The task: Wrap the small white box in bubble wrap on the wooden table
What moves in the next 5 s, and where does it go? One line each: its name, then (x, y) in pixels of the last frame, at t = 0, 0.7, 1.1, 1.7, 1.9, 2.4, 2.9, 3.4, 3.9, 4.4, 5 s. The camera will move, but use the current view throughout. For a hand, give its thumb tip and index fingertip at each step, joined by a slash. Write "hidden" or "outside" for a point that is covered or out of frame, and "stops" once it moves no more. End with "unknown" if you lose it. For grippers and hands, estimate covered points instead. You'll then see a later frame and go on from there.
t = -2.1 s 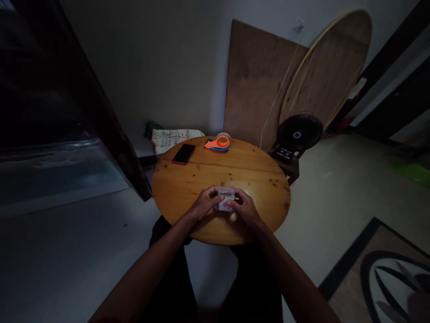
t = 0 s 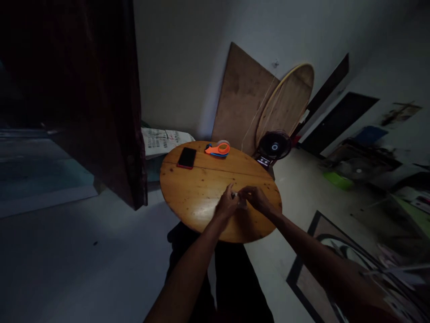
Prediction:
bubble wrap sheet: (240, 200) (242, 197) (239, 190) stops
left hand: (239, 196)/(233, 183) (237, 194)/(233, 183) (236, 187)/(230, 178) (237, 183)/(238, 183) (235, 183)/(237, 183) (235, 183)/(237, 181) (235, 183)/(237, 183) (235, 183)/(237, 183) (234, 181)/(233, 177) (236, 185)/(234, 176) (237, 185)/(237, 183)
right hand: (242, 193)/(238, 196) (242, 204)/(239, 197) (241, 194)/(239, 190) (242, 190)/(242, 188) (242, 191)/(244, 182) (241, 189)/(240, 187) (244, 190)/(244, 179) (243, 189)/(241, 187) (245, 189)/(243, 180) (243, 190)/(241, 186) (241, 191)/(239, 185)

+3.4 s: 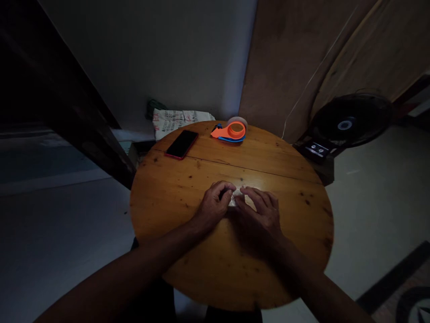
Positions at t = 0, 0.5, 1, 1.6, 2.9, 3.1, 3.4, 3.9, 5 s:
bubble wrap sheet: (235, 198) (234, 198) (235, 198) (235, 199) (233, 200) (233, 199) (235, 199) (235, 199) (244, 203)
left hand: (231, 191)/(236, 191) (227, 188)/(230, 179) (232, 194)/(233, 177) (234, 194)/(236, 191) (229, 190)/(230, 181) (230, 190)/(230, 180) (231, 189)/(230, 179) (231, 189)/(231, 180) (238, 196)/(240, 193)
right hand: (242, 205)/(236, 201) (246, 205)/(243, 190) (242, 206)/(238, 199) (240, 206)/(237, 195) (245, 199)/(241, 192) (242, 200)/(238, 194) (247, 181)/(242, 182) (243, 189)/(240, 182) (271, 165)/(265, 168)

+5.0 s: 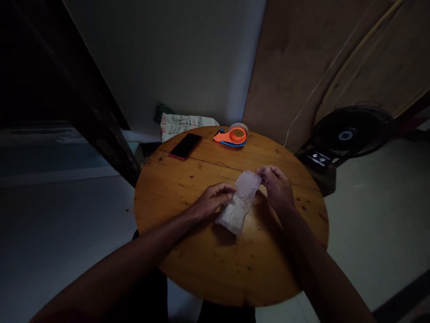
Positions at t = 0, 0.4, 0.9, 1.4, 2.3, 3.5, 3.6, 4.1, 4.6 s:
bubble wrap sheet: (240, 203) (234, 192) (238, 187) (240, 189) (236, 189) (229, 197) (228, 198) (216, 202) (217, 201)
small white box: hidden hidden (232, 203) (232, 203) (232, 203) (232, 203) (232, 203) (229, 204) (247, 198)
left hand: (234, 195)/(237, 193) (225, 195)/(230, 179) (225, 186)/(224, 177) (228, 204)/(236, 190) (215, 200)/(222, 199) (233, 252)/(227, 245) (232, 250)/(226, 245) (230, 258)/(233, 254) (232, 241)/(232, 242)
right hand: (267, 168)/(262, 171) (249, 181)/(250, 179) (254, 182)/(252, 178) (256, 187)/(249, 182) (256, 186)/(250, 187) (261, 189)/(261, 187) (262, 190)/(260, 187) (239, 214)/(233, 195) (248, 207)/(250, 197)

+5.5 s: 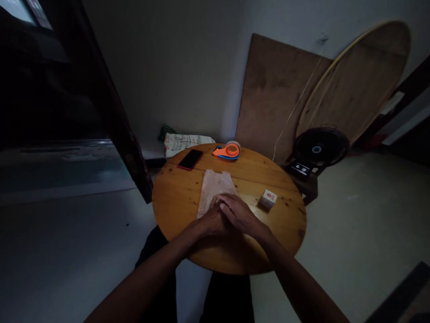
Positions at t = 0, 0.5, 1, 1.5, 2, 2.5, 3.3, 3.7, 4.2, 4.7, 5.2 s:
bubble wrap sheet: (218, 193) (224, 201) (222, 202) (224, 204) (223, 203) (223, 202) (220, 199) (219, 202) (214, 201) (223, 203) (221, 204)
small white box: (268, 199) (268, 199) (268, 199) (268, 199) (268, 199) (268, 199) (268, 199) (268, 200) (230, 194) (234, 196) (225, 203)
left hand: (235, 226)/(242, 214) (229, 213)/(236, 203) (223, 211)/(224, 191) (223, 214)/(222, 189) (232, 227)/(236, 207) (234, 230)/(237, 211) (249, 233)/(247, 204) (249, 233)/(245, 207) (248, 230)/(248, 206) (231, 224)/(235, 206) (222, 227)/(218, 195)
right hand: (227, 202)/(220, 196) (237, 198)/(235, 191) (236, 201)/(236, 192) (240, 207)/(238, 191) (240, 207)/(237, 192) (242, 202)/(237, 192) (249, 198)/(242, 188) (268, 204)/(270, 201) (229, 199)/(225, 194) (234, 200)/(230, 191) (228, 211)/(225, 195)

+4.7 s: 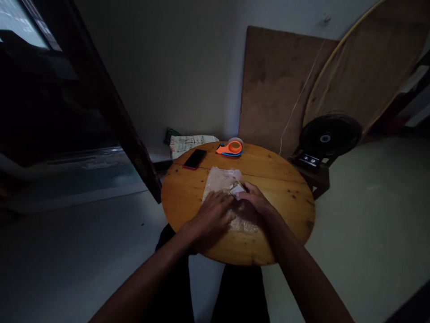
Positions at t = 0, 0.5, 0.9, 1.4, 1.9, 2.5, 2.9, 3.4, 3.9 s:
small white box: (238, 191) (230, 198) (229, 197) stops
left hand: (236, 218)/(239, 201) (228, 221)/(222, 191) (227, 221)/(221, 189) (227, 221)/(221, 190) (228, 222)/(222, 189) (226, 218)/(222, 190) (218, 231)/(222, 221) (219, 226)/(218, 229) (217, 228)/(220, 228)
right hand: (238, 195)/(234, 186) (233, 206)/(230, 191) (230, 206)/(228, 192) (231, 206)/(229, 192) stops

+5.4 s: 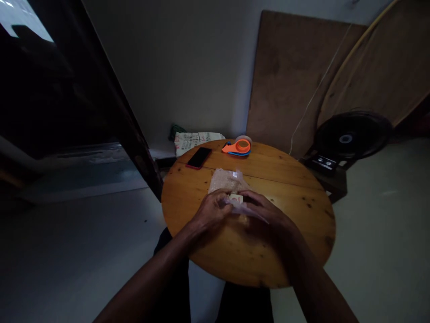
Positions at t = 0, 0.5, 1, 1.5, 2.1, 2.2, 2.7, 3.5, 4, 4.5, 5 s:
small white box: (236, 200) (235, 200) (234, 205) (232, 206) (232, 207) (232, 207) (232, 207) (229, 206) (229, 205) hidden hidden
left hand: (230, 206)/(230, 207) (232, 200)/(230, 201) (230, 203)/(227, 201) (229, 200)/(228, 200) (227, 201)/(226, 200) (227, 201)/(226, 200) (229, 200)/(227, 196) (226, 199)/(226, 190) (216, 198)/(214, 192) (212, 204)/(203, 205) (213, 200)/(210, 202)
right hand: (241, 205)/(235, 196) (243, 201)/(245, 200) (240, 202)/(242, 202) (237, 202)/(240, 203) (238, 199)/(241, 202) (238, 200)/(242, 202) (242, 200)/(243, 199) (233, 207)/(230, 205) stops

